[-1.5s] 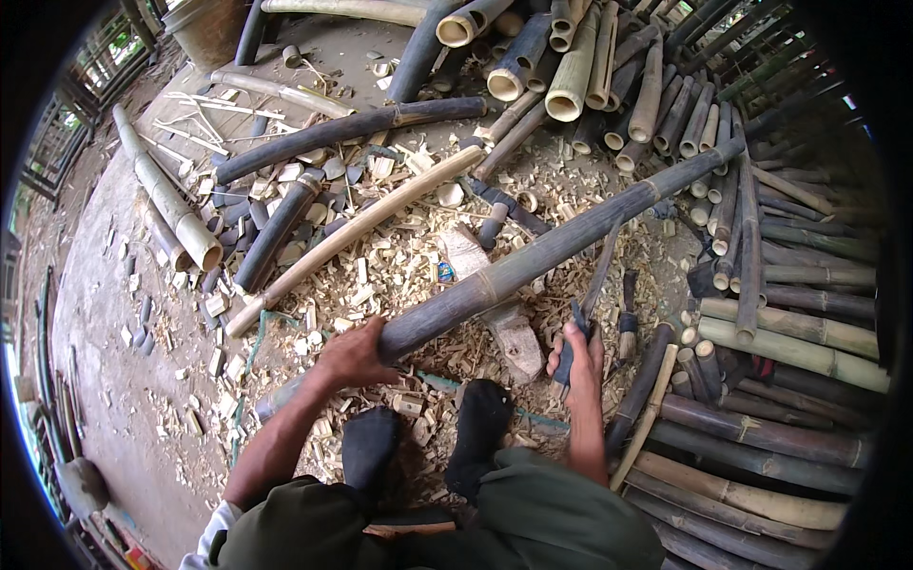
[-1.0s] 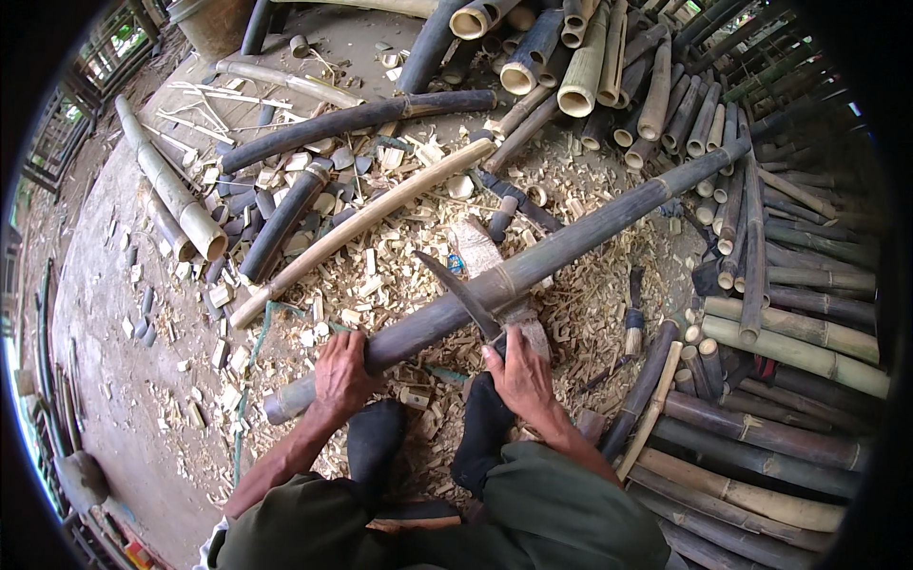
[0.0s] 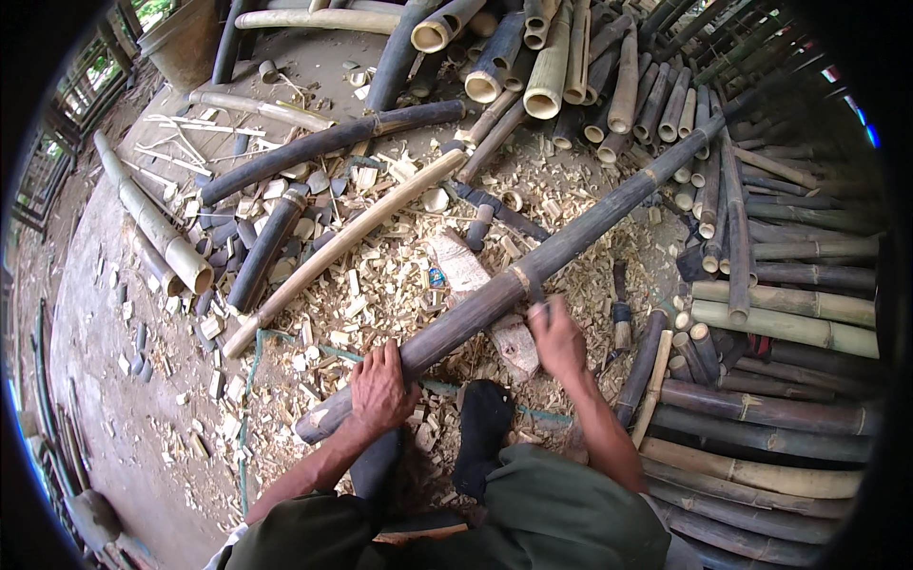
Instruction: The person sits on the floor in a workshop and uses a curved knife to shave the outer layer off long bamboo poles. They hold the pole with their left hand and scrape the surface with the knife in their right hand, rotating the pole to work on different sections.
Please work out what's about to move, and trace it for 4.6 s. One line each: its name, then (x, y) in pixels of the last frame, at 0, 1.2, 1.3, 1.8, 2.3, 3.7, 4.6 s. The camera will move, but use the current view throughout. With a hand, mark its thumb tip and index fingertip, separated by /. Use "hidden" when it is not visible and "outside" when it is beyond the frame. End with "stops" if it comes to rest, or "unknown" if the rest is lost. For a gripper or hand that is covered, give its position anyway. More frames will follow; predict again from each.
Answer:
long dark bamboo pole: (549, 258) (565, 251) (562, 250) (558, 248) (568, 248) (558, 241) (556, 231)
curved knife with dark handle: (531, 289) (524, 278) (504, 302) (523, 281) (593, 261) (527, 274) (508, 289)
left hand: (414, 383)/(393, 347) (417, 377)/(398, 347) (414, 379)/(398, 347) (423, 372)/(398, 341) (416, 373)/(400, 344) (421, 374)/(398, 344) (409, 365)/(392, 335)
right hand: (531, 313)/(540, 310) (529, 311)/(542, 306) (518, 321)/(531, 311) (528, 315)/(537, 314) (563, 286)/(570, 297) (535, 303)/(544, 306) (526, 292)/(538, 296)

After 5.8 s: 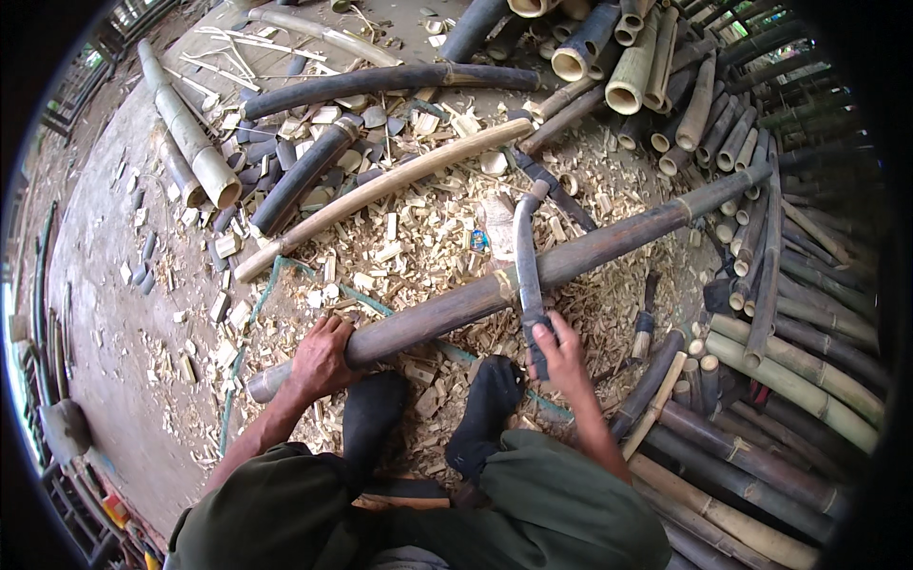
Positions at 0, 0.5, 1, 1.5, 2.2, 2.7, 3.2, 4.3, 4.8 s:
long dark bamboo pole: (549, 268) (547, 268) (547, 270) (542, 266) (544, 271) (544, 270) (558, 264) (626, 256) (630, 252)
curved knife with dark handle: (529, 285) (521, 288) (564, 286) (519, 286) (550, 282) (544, 280) (584, 296) (616, 317) (509, 313)
left hand: (362, 369)/(349, 335) (361, 372)/(349, 333) (360, 370)/(351, 329) (357, 373)/(344, 335) (362, 367)/(343, 344) (364, 368)/(344, 343) (282, 396)/(272, 366) (490, 315)/(499, 304) (487, 320)/(497, 310)
right hand: (542, 321)/(536, 322) (541, 321)/(534, 325) (551, 313)/(541, 317) (537, 322)/(522, 327) (550, 315)/(538, 317) (545, 314)/(533, 318) (560, 337)/(552, 333) (588, 355)/(580, 352) (521, 367)/(536, 360)

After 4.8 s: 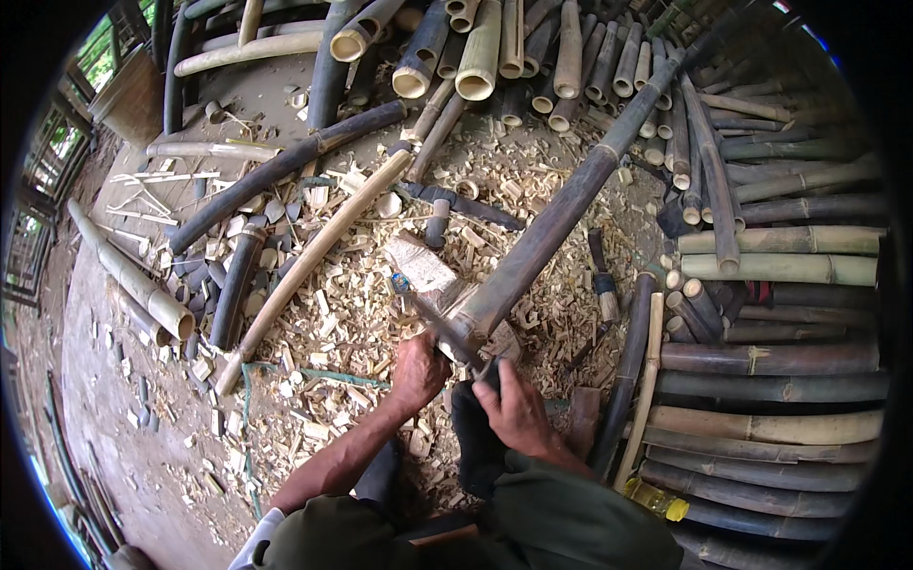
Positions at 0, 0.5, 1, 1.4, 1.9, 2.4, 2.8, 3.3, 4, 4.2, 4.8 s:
long dark bamboo pole: (549, 228) (627, 166) (781, 139) (780, 148) (674, 133) (548, 204) (551, 218) stops
curved knife with dark handle: (452, 338) (572, 284) (761, 212) (761, 216) (747, 256) (494, 321) (481, 328) (462, 333) (450, 348) (441, 341) (503, 297)
left hand: (438, 351)/(445, 339) (495, 314)/(494, 320) (654, 230)/(619, 270) (658, 237)/(619, 264) (532, 232)/(530, 253) (447, 347)/(454, 355) (444, 358)/(446, 356) (438, 361)/(439, 357) (447, 363)/(452, 362) (444, 357)/(453, 358) (443, 357)/(451, 358)
right hand: (482, 383)/(497, 370) (553, 390)/(577, 342) (731, 365)/(767, 322) (735, 351)/(764, 328) (701, 340)/(707, 323) (505, 369)/(519, 356) (497, 362)/(517, 354) (497, 361)/(520, 352) (489, 372)/(509, 361) (478, 374)/(496, 365) (489, 363)/(509, 358)

